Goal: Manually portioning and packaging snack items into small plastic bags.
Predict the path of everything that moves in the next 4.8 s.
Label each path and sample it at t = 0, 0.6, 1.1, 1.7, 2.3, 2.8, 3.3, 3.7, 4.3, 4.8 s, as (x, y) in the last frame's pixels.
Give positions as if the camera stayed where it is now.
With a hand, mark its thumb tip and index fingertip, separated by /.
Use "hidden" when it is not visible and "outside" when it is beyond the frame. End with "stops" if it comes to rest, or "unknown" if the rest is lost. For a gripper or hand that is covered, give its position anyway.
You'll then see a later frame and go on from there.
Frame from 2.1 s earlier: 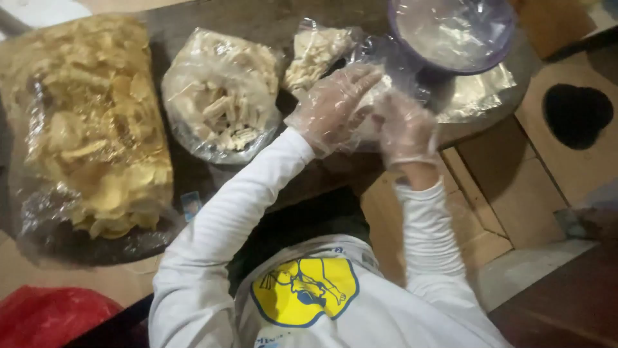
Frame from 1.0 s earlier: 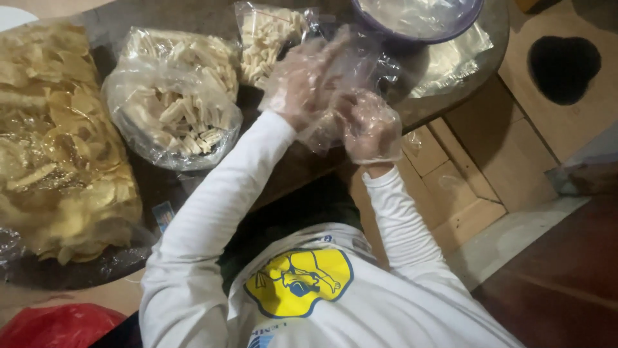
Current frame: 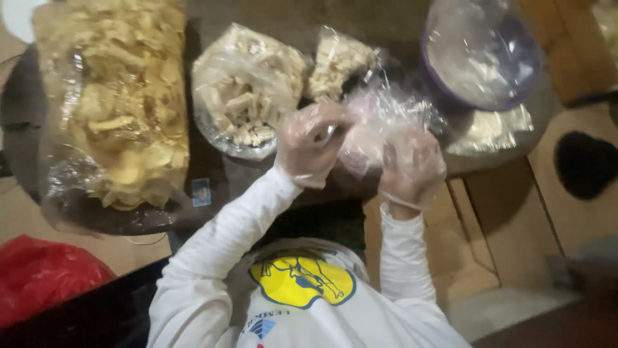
small clear zip bag: (365, 140) (263, 216) (275, 197) (248, 175) (254, 170) (255, 170) (276, 166) (267, 175) (274, 172) (277, 184)
left hand: (350, 127)/(351, 122) (239, 203)/(207, 176) (283, 207)/(270, 195) (251, 171)/(257, 172) (252, 166)/(253, 163) (243, 159)/(238, 155) (268, 175)/(261, 168) (251, 166)/(239, 143) (294, 182)/(270, 143) (293, 184)/(272, 152)
right hand: (385, 142)/(414, 127) (281, 189)/(281, 164) (274, 178)/(282, 150) (237, 169)/(253, 153) (245, 173)/(260, 154) (261, 158)/(268, 164) (295, 136)/(305, 131) (278, 153)/(286, 144) (278, 164)/(286, 159) (286, 184)/(276, 175)

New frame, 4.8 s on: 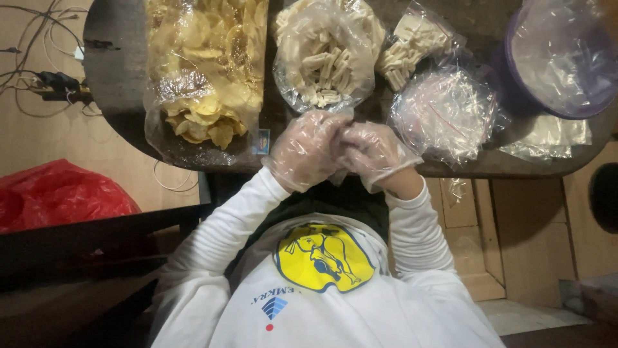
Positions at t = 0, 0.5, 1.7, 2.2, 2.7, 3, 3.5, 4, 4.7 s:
small clear zip bag: (340, 150) (342, 124) (355, 154) (366, 170) (359, 175) (350, 160) (349, 158) (346, 156) (350, 150)
left hand: (360, 153)/(350, 116) (331, 125)/(317, 95) (361, 170)/(352, 148) (368, 204)/(376, 179) (360, 214)/(356, 173) (350, 172)/(344, 168) (363, 164)/(344, 147) (331, 140)/(331, 129) (334, 137)/(339, 130)
right hand: (345, 152)/(338, 142) (379, 88)/(362, 79) (349, 171)/(354, 164) (352, 178)/(358, 179) (356, 189)/(353, 180) (355, 137)/(353, 142) (342, 162)/(347, 150) (357, 143)/(352, 145) (369, 134)/(364, 132)

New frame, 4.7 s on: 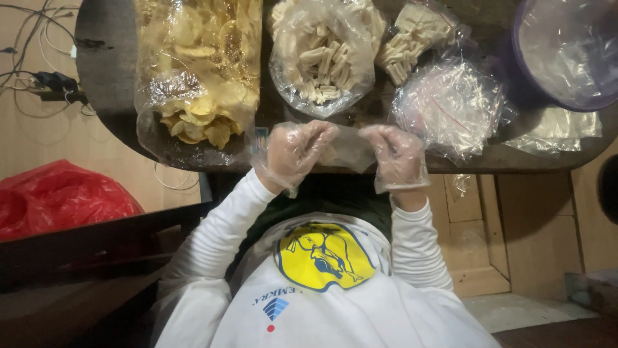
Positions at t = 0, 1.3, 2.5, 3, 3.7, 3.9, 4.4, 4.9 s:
small clear zip bag: (348, 148) (347, 150) (363, 113) (365, 117) (363, 119) (362, 117) (365, 109) (362, 110)
left hand: (332, 135)/(336, 128) (338, 151)/(349, 131) (358, 82)/(333, 62) (364, 117)/(366, 113) (361, 149)/(379, 122) (365, 142)/(375, 123) (346, 82)/(346, 69) (346, 82)/(346, 64)
right hand: (367, 131)/(362, 129) (324, 153)/(347, 114) (345, 116)/(375, 83) (345, 115)/(370, 87) (340, 121)/(367, 94) (346, 115)/(371, 88) (345, 113)/(368, 87) (342, 113)/(364, 87)

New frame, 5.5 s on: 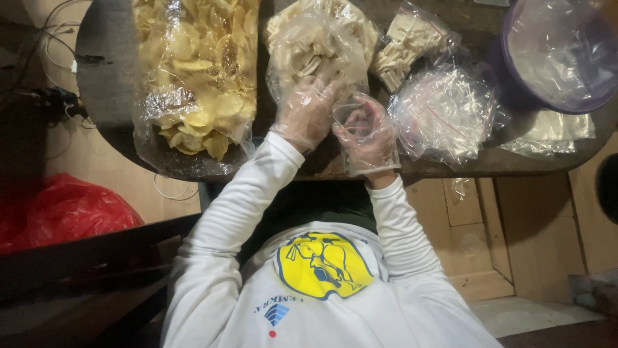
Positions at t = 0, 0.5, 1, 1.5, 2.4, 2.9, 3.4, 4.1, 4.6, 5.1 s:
pinch of pale snack sticks: hidden hidden hidden hidden hidden hidden hidden hidden (315, 100) (335, 101)
left hand: (346, 93)/(353, 74) (340, 96)/(339, 74) (360, 126)/(359, 111) (353, 149)/(360, 123) (323, 102)/(321, 76) (314, 94)/(315, 88) (354, 128)/(351, 120) (326, 105)/(324, 93) (331, 113)/(327, 105) (340, 106)/(335, 95)
right hand: (335, 123)/(355, 98) (334, 122)/(360, 97) (333, 115)/(357, 97) (336, 138)/(359, 101) (335, 128)/(364, 101) (333, 125)/(360, 100) (338, 119)/(358, 94) (341, 120)/(370, 94) (341, 122)/(368, 97) (335, 120)/(367, 91)

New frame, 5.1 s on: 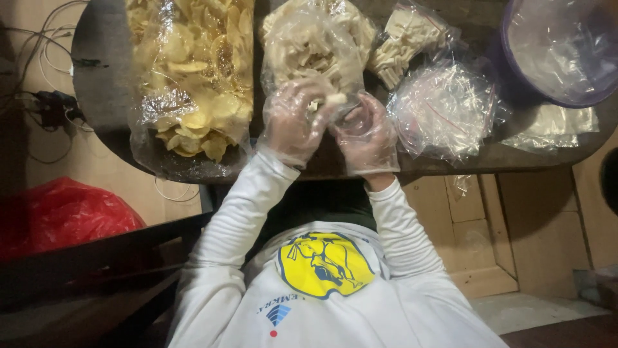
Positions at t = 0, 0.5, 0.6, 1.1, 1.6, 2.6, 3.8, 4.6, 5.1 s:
pinch of pale snack sticks: hidden hidden hidden (313, 104) (344, 123) hidden hidden hidden hidden
left hand: (336, 105)/(330, 94) (353, 137)/(349, 125) (355, 133)/(352, 127) (324, 110)/(312, 98) (346, 118)/(348, 111) (317, 107)/(311, 89) (319, 112)/(320, 100) (327, 119)/(345, 124) (313, 95)/(321, 77)
right hand: (332, 119)/(363, 89) (324, 137)/(366, 96) (334, 120)/(364, 95) (344, 120)/(368, 97) (327, 119)/(353, 97) (337, 133)/(360, 104) (328, 124)/(355, 101) (336, 129)/(350, 98) (333, 126)/(349, 105)

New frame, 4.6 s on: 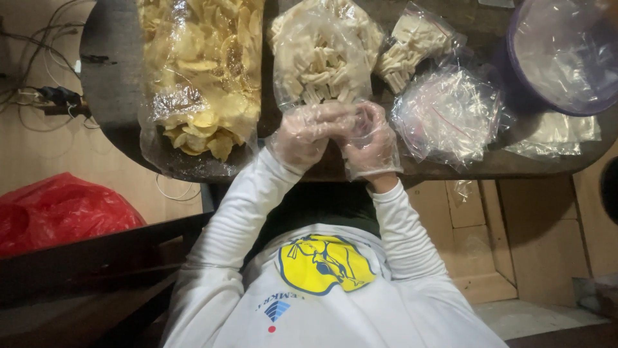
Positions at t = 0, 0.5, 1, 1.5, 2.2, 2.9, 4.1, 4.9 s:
pinch of pale snack sticks: hidden hidden hidden (350, 111) (345, 133) (356, 129) hidden hidden
left hand: (336, 121)/(355, 127) (321, 97)/(331, 79) (329, 100)/(327, 98) (340, 119)/(344, 110) (340, 126)/(349, 114) (331, 84)/(338, 77) (357, 143)/(355, 116) (342, 126)/(339, 118)
right hand: (343, 131)/(358, 101) (340, 129)/(357, 108) (331, 127)/(354, 105) (333, 136)/(349, 107) (329, 140)/(355, 104) (334, 123)/(358, 100) (330, 136)/(359, 97) (329, 133)/(351, 98)

